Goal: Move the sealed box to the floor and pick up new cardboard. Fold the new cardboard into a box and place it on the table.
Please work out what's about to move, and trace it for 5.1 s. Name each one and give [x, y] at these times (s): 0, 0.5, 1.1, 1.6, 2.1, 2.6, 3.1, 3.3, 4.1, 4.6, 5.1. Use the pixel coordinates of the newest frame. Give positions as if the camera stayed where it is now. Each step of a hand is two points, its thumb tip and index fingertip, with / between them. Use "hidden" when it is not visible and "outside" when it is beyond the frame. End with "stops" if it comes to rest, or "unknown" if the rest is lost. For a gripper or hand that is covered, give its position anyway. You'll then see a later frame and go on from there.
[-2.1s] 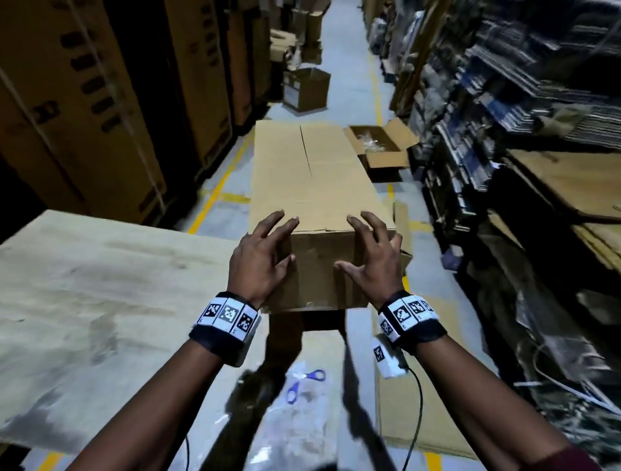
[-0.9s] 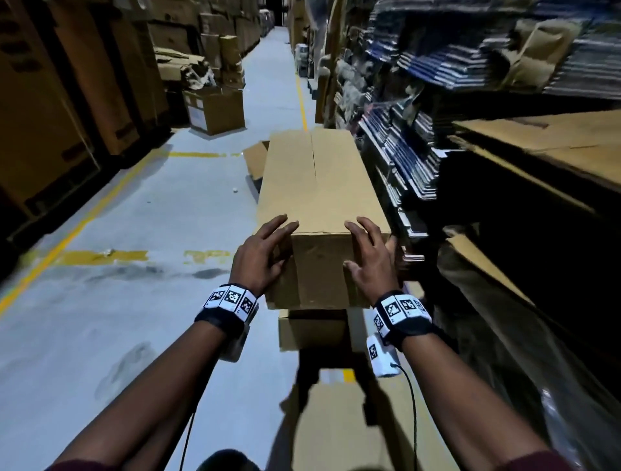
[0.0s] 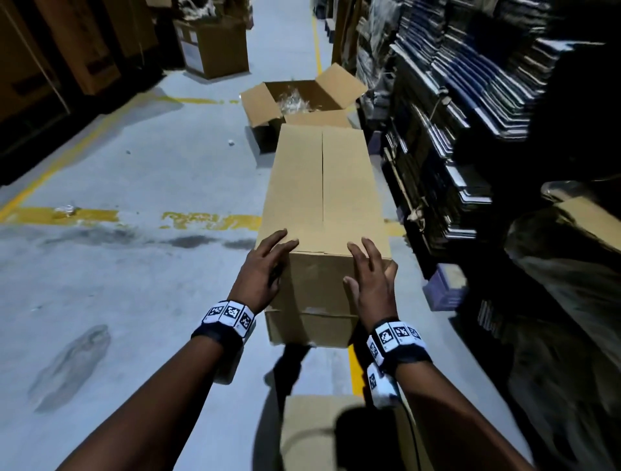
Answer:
sealed brown cardboard box: [320, 218] [331, 198] stops
long foldable cardboard carton: [325, 434] [325, 434] [325, 434] outside outside outside hidden hidden hidden hidden hidden
left hand: [270, 272]/[296, 242] [275, 366]/[281, 327] outside outside outside unknown
right hand: [350, 280]/[352, 245] [335, 363]/[345, 318] outside outside outside unknown

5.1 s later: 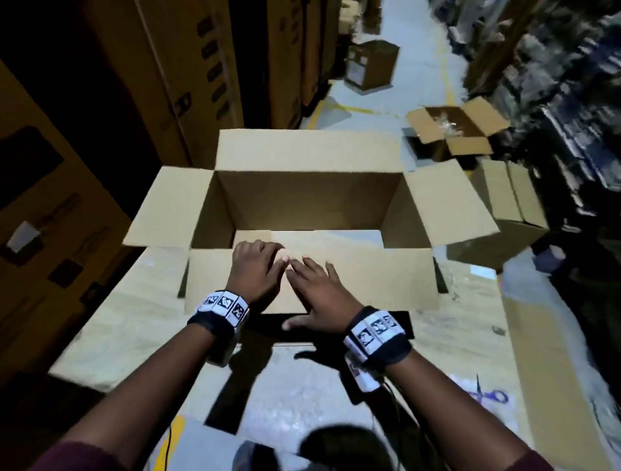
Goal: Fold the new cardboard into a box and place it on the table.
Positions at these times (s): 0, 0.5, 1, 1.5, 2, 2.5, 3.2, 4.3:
long foldable cardboard carton: [310, 233] [283, 258] [265, 260] [263, 264] [280, 267] [236, 279] [280, 270] [264, 284]
left hand: [285, 258]/[281, 253] [240, 273]/[242, 278] [290, 300]/[288, 308] [240, 276]/[218, 245] [182, 280]/[198, 261] [175, 266]/[173, 257] [311, 293]/[310, 266] [340, 275]/[330, 221]
right hand: [283, 322]/[290, 265] [416, 280]/[435, 286] [334, 297]/[372, 270] [296, 291]/[325, 262] [258, 369]/[254, 296] [255, 282]/[267, 265] [383, 217]/[404, 208] [366, 297]/[381, 266]

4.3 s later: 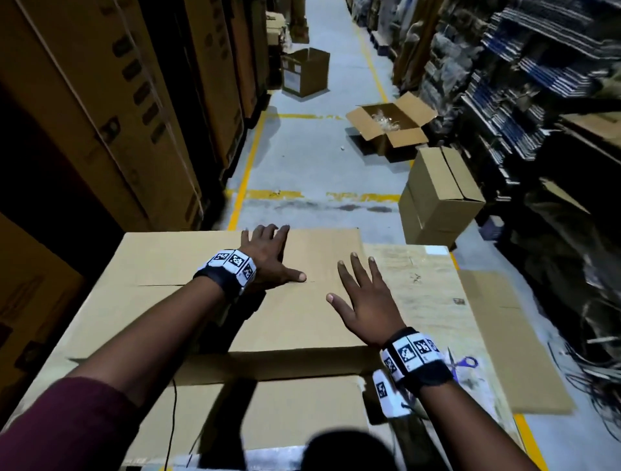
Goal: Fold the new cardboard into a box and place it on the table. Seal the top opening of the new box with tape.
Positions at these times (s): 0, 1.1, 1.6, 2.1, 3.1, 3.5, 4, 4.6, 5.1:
long foldable cardboard carton: [228, 301] [241, 305] [241, 305] [241, 305] [241, 305] [241, 305] [241, 305] [240, 305] [243, 299]
roll of clear packing tape: hidden [434, 394] [467, 397] [558, 390] [148, 273] [123, 275] [112, 283] [114, 286] [116, 281]
left hand: [304, 278]/[286, 225] [435, 343]/[432, 334] [424, 358]/[442, 389] [464, 336]/[457, 335] [82, 273]/[79, 283] [90, 284]/[95, 290] [100, 284]/[104, 289] [86, 294]/[107, 282] [161, 301]/[159, 253]
right hand: [332, 295]/[342, 261] [408, 396]/[439, 372] [444, 398]/[458, 384] [524, 393]/[529, 363] [160, 254]/[181, 259] [152, 255]/[170, 259] [156, 260]/[170, 269] [155, 261]/[172, 273] [150, 262]/[179, 271]

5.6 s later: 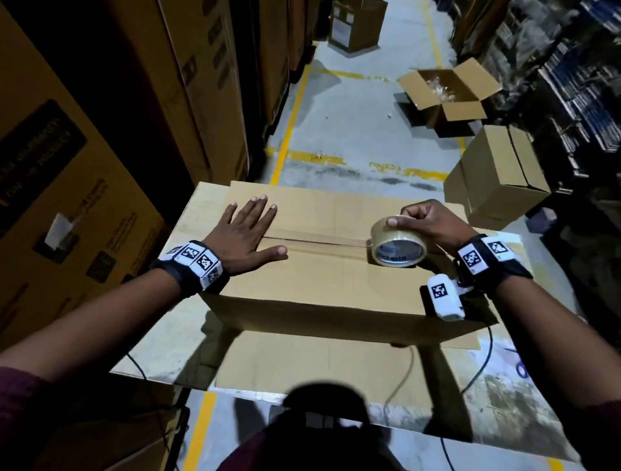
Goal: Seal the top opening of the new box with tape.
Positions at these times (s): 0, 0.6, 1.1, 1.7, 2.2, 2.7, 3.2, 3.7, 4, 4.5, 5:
long foldable cardboard carton: [340, 267] [346, 269] [350, 265] [350, 264] [350, 263] [360, 265] [366, 263] [385, 266] [387, 263] [367, 268] [395, 280]
roll of clear packing tape: [399, 242] [407, 243] [513, 247] [530, 259] [503, 271] [499, 275] [499, 273] [502, 267] [499, 268] [493, 278] [495, 286]
left hand: [285, 250]/[275, 206] [301, 253]/[299, 212] [301, 253]/[296, 211] [300, 255]/[296, 213] [298, 255]/[295, 213] [307, 254]/[297, 210] [439, 281]/[394, 240] [515, 291]/[474, 244] [486, 250]/[478, 212] [475, 258]/[448, 208] [488, 265]/[494, 237]
right hand: [387, 221]/[411, 235] [400, 223]/[418, 239] [487, 222]/[520, 231] [480, 229]/[525, 242] [473, 227]/[506, 250] [474, 229]/[489, 261] [481, 233]/[479, 259] [493, 235]/[482, 254] [497, 252]/[489, 248] [484, 263]/[469, 264] [500, 310]/[506, 306]

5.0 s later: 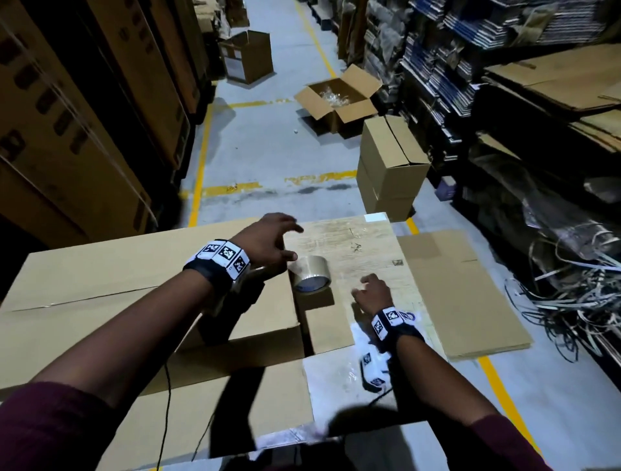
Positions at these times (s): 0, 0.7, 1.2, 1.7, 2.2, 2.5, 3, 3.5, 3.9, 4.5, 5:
long foldable cardboard carton: [155, 306] [182, 288] stops
roll of clear packing tape: [310, 274] [316, 270] [330, 246] [334, 243] [334, 225] [330, 216] [293, 202] [292, 206] [302, 234] [289, 249] [273, 253]
purple-handled scissors: [409, 317] [386, 329] [337, 304] [317, 273] [324, 287] [358, 302] [367, 302] [375, 303] stops
left hand: [295, 256]/[300, 228] [299, 267]/[307, 259] [320, 246]/[325, 239] [323, 244]/[329, 236] [324, 234]/[328, 227] [316, 225]/[322, 215] [281, 219]/[285, 204] [283, 223]/[285, 209] [280, 227]/[301, 218] [284, 217]/[286, 219] [274, 194]/[274, 193]
right hand: [351, 291]/[361, 284] [385, 342]/[391, 345] [330, 300]/[323, 294] [311, 272]/[304, 270] [311, 283]/[308, 284] [355, 310]/[368, 308] [318, 236]/[308, 261] [288, 252]/[290, 279] [318, 262]/[323, 228] [300, 262]/[307, 255] [277, 232]/[287, 251]

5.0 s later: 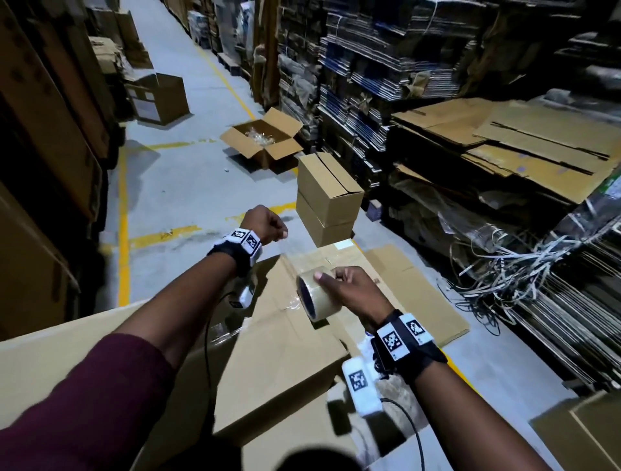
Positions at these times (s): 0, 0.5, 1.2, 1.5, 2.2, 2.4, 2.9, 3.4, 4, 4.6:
long foldable cardboard carton: [199, 364] [209, 338] [194, 355] [203, 365] [199, 367] [198, 366] [201, 365] [196, 373] [178, 363] [172, 348]
roll of clear packing tape: [318, 294] [315, 285] [317, 287] [342, 322] [366, 376] [365, 381] [356, 394] [349, 401] stops
left hand: [282, 238]/[282, 237] [262, 258]/[280, 262] [291, 258]/[285, 262] [294, 254]/[287, 261] [294, 253]/[284, 265] [294, 252]/[282, 264] [293, 255]/[285, 263] [308, 286]/[289, 265] [292, 282]/[285, 254] [282, 269]/[294, 264]
right hand: [314, 273]/[324, 290] [313, 261]/[318, 278] [318, 261]/[320, 293] [344, 291]/[355, 317] [359, 337]/[375, 362] [357, 339]/[368, 363] [348, 352]/[359, 382] [371, 341]/[366, 344] [316, 304]/[313, 314] [286, 271]/[302, 287]

